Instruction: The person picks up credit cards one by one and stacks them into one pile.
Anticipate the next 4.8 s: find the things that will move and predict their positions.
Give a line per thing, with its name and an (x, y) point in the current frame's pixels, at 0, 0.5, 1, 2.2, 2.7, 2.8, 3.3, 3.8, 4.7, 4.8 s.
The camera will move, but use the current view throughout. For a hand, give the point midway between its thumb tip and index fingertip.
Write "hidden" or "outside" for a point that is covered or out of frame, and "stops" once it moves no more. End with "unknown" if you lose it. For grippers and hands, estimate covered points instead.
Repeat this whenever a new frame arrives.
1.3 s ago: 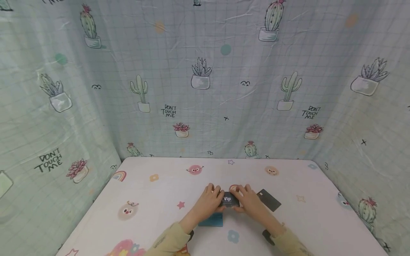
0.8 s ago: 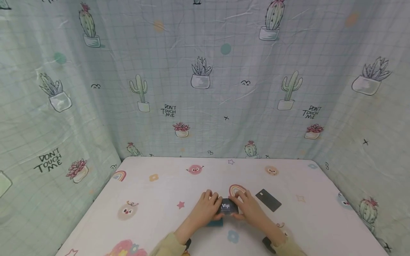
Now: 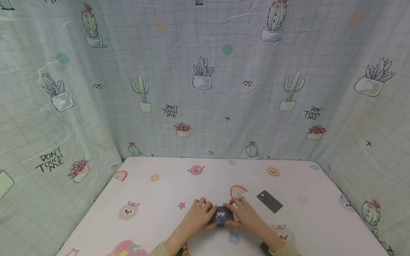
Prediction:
dark VIP card: (221, 215) (218, 217) (214, 218) stops
left hand: (216, 217) (211, 220) (207, 221) stops
right hand: (223, 215) (222, 216) (221, 219) (219, 221) stops

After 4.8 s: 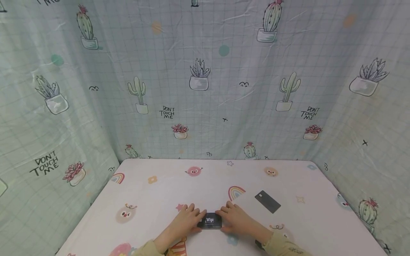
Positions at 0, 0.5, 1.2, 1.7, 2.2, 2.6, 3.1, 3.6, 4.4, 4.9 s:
left hand: (203, 222) (204, 223) (210, 221) (219, 213) (235, 204) (246, 200) (258, 197) (258, 200) (259, 204) (261, 203)
right hand: (217, 223) (220, 225) (229, 222) (238, 220) (251, 213) (264, 210) (272, 207) (274, 208) (273, 207) (270, 207)

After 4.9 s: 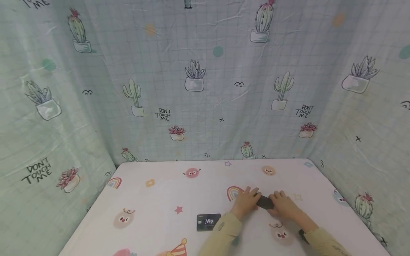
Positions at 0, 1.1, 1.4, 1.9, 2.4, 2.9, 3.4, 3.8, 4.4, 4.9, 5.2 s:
plain black chip card: (265, 202) (263, 203) (263, 202) (263, 202) (263, 203) (263, 202) (265, 204) (262, 205) (256, 210) (250, 215) (246, 217)
left hand: (259, 202) (257, 202) (257, 202) (257, 202) (258, 203) (257, 203) (258, 205) (256, 207) (250, 211) (244, 217) (240, 220)
right hand: (268, 206) (265, 205) (266, 205) (265, 204) (265, 204) (266, 204) (266, 206) (264, 208) (259, 212) (252, 217) (249, 218)

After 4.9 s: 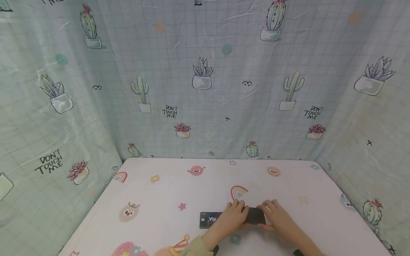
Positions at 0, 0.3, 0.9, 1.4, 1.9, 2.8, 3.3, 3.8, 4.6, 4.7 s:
plain black chip card: (254, 215) (249, 217) (240, 219) (232, 221) (226, 221) (218, 221) (213, 221) stops
left hand: (248, 217) (244, 220) (233, 223) (225, 224) (217, 225) (207, 224) (204, 223) stops
right hand: (256, 217) (253, 219) (246, 220) (239, 222) (233, 223) (225, 223) (221, 221) stops

